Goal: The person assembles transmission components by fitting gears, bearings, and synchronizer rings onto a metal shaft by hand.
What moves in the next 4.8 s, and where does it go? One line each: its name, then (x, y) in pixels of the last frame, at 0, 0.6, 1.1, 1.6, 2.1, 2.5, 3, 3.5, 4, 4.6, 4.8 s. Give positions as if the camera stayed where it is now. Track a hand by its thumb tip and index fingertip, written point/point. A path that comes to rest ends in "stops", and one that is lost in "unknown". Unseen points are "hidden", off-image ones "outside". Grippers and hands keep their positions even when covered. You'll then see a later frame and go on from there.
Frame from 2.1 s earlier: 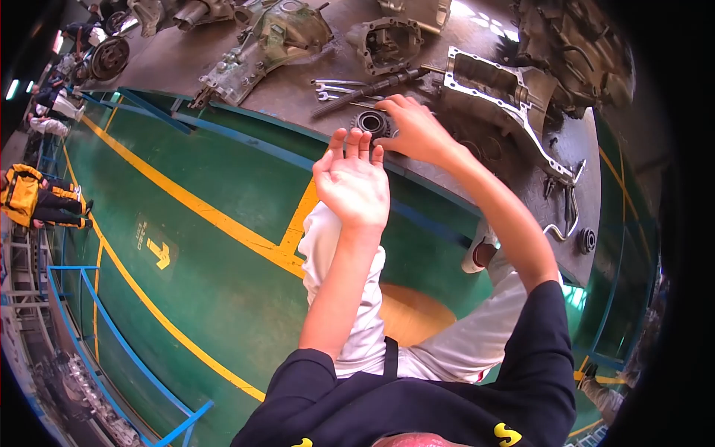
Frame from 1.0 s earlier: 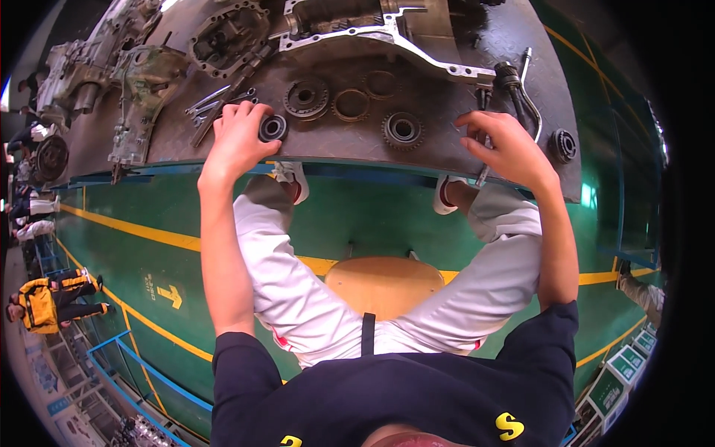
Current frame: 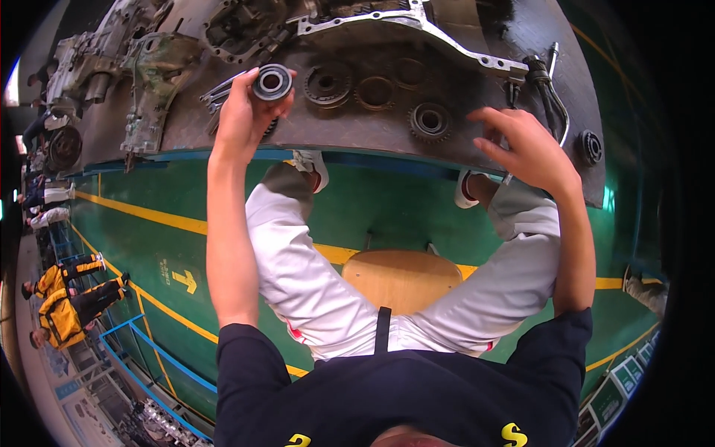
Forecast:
small silver ball bearing: (271, 82) (268, 108) (257, 106) (279, 117) (295, 117) stops
input shaft with gear and bearing: (542, 82) (542, 82) (542, 82) (531, 77) (563, 62) (497, 84) (433, 129) (423, 150) (421, 146) (419, 143) (416, 142)
left hand: (251, 69)/(291, 75) (281, 104)/(270, 99) (268, 104)/(254, 97) (290, 124)/(274, 112) (323, 112)/(315, 104) (384, 113)/(377, 79) (407, 156)/(394, 70) (424, 182)/(424, 105) (414, 177)/(414, 97) (402, 161)/(388, 114) (399, 155)/(385, 111)
right hand: (482, 143)/(477, 121) (467, 150)/(461, 126) (520, 111)/(524, 100) (526, 96)/(535, 94) (552, 68)/(547, 74) (512, 85)/(479, 107) (451, 93)/(434, 158) (450, 185)/(422, 154) (433, 184)/(435, 152) (416, 174)/(436, 143) (412, 174)/(431, 134)

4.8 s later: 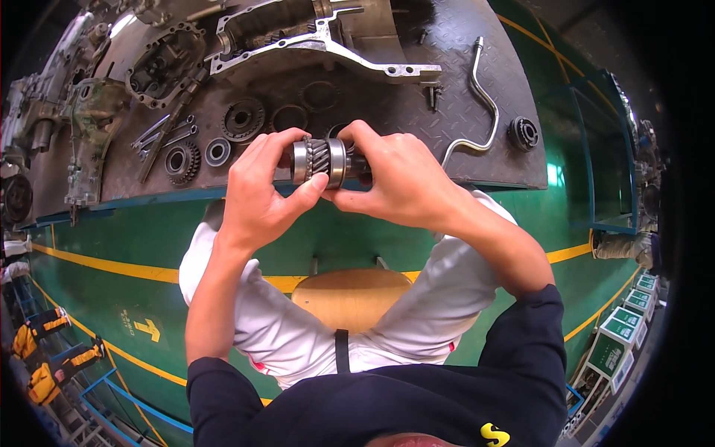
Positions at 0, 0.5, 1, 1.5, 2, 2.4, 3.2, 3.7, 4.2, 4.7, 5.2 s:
input shaft with gear and bearing: (332, 163) (293, 153) (301, 161) (300, 166) (296, 170) (302, 189) (284, 141) (298, 150) (333, 152) (343, 162) (288, 136)
left hand: (321, 178)/(303, 135) (281, 155)/(278, 139) (308, 164)/(307, 143) (303, 175)/(301, 146) (295, 172)/(294, 149) (313, 200)/(301, 174) (313, 185)/(292, 152) (321, 182)/(287, 137) (318, 167)/(292, 136) (328, 180)/(304, 140) (337, 187)/(313, 152)
right hand: (338, 195)/(354, 151) (302, 170)/(326, 148) (314, 153)/(319, 158) (299, 191)/(310, 155) (299, 192)/(305, 164) (314, 211)/(317, 181) (376, 142)/(370, 101) (340, 197)/(324, 145) (313, 202)/(311, 134) (327, 196)/(319, 135) (368, 105)/(370, 57)

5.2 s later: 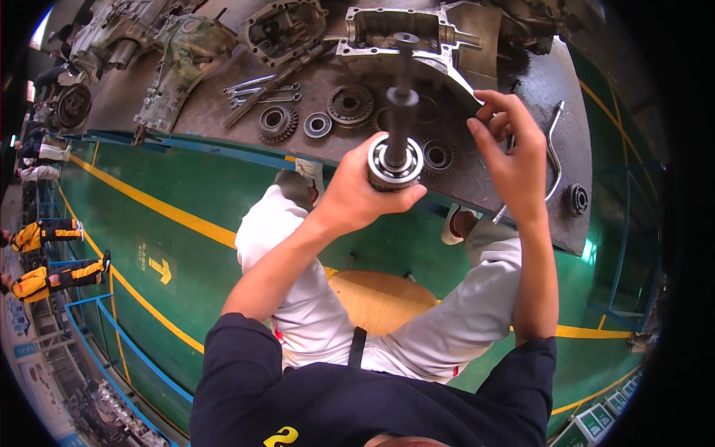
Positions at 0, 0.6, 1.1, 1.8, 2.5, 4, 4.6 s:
input shaft with gear and bearing: (398, 136) (386, 127) (392, 142) (388, 148) (412, 204) (521, 164) (511, 165)
left hand: (422, 193)/(410, 157) (410, 181)/(400, 151) (410, 185)/(405, 155) (373, 188)/(366, 170) (394, 233)/(385, 216) (273, 103)/(263, 97) (284, 90)/(271, 84)
right hand: (464, 134)/(477, 96) (417, 179)/(438, 117) (446, 135)/(462, 96) (448, 151)/(458, 115) (426, 199)/(428, 194) (538, 149)/(548, 146) (524, 122)/(532, 135)

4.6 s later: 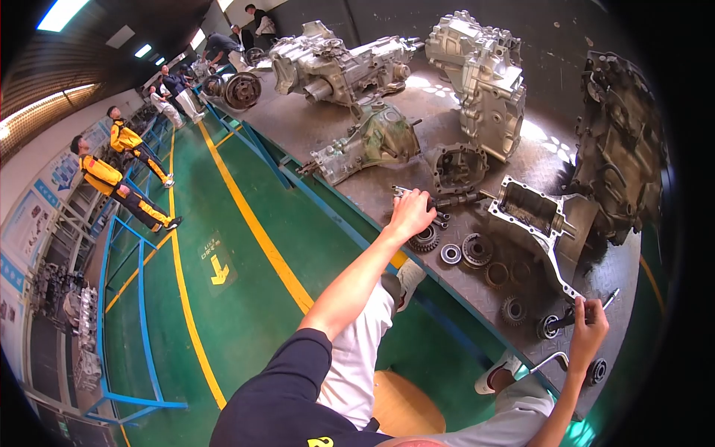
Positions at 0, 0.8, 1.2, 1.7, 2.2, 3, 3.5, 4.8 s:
long dark splined shaft: (449, 201) (449, 201) (449, 201) (449, 201) (451, 197) (445, 188) (473, 251) (521, 298)
left hand: (433, 211)/(425, 200) (434, 211)/(430, 201) (435, 212)/(431, 201) (435, 215)/(433, 202) (438, 210)/(424, 198) (436, 198)/(419, 192) (474, 223)/(481, 255) (526, 293)/(514, 317)
right hand: (582, 300)/(584, 312) (587, 303)/(587, 317) (590, 302)/(589, 309) (602, 315)/(602, 311) (550, 305)/(553, 300) (542, 303)/(545, 300) (537, 304)/(548, 283) (520, 306)/(526, 310)

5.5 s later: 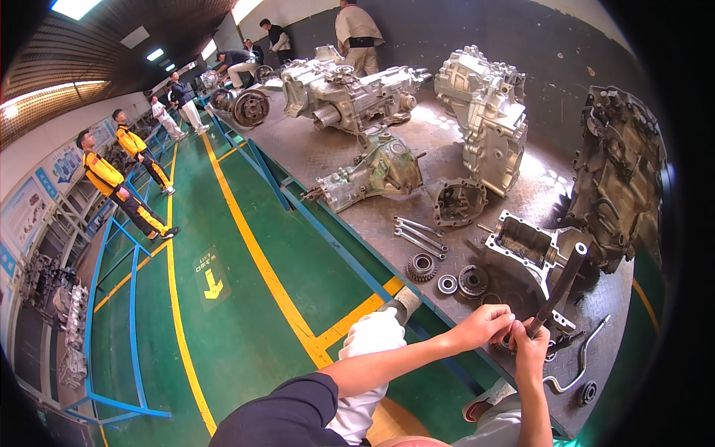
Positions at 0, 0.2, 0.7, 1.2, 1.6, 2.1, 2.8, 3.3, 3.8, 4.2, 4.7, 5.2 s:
long dark splined shaft: (553, 297) (558, 294) (562, 299) (562, 297) (559, 298) (519, 275) (476, 254) (490, 265) (493, 270) (495, 270) (496, 274) (510, 272)
left hand: (513, 316)/(505, 332) (513, 320)/(507, 333) (512, 327)/(508, 334) (510, 327)/(508, 328) (508, 329)/(505, 325) (498, 316)/(508, 299) (476, 269)/(480, 269) (491, 284)/(492, 282) (493, 289)/(495, 284) (496, 289)/(497, 283) (495, 294)/(496, 289) (503, 296)/(501, 292)
right hand: (515, 322)/(517, 335) (518, 321)/(519, 335) (515, 323)/(518, 335) (513, 322)/(516, 330) (510, 330)/(512, 327) (488, 327)/(491, 314) (508, 306)/(517, 289) (495, 356)/(512, 319) (498, 356)/(506, 333) (497, 352)/(506, 347) (496, 355)/(506, 345) (503, 357)/(512, 342)

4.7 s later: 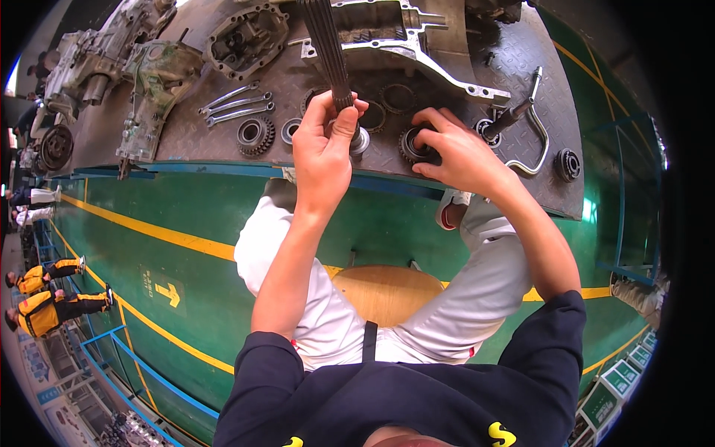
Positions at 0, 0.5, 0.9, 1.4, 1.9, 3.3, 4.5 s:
long dark splined shaft: (337, 80) (361, 66) (362, 70) (362, 64) (358, 64) (341, 63) (360, 71)
dark toothed gear with raised hub: (418, 145) (427, 148) (433, 134) (431, 127) (433, 130) (437, 126) (441, 143)
left hand: (354, 106)/(356, 98) (372, 100)/(367, 96) (371, 101)/(367, 91) (371, 100)/(369, 92) (368, 98)/(367, 92) (361, 94)/(360, 94) (372, 99)/(367, 91)
right hand: (422, 167)/(427, 149) (434, 163)/(432, 141) (434, 155)/(434, 134) (435, 145)/(438, 130) (435, 145)/(437, 136) (432, 141)/(444, 124) (441, 157)/(445, 130)

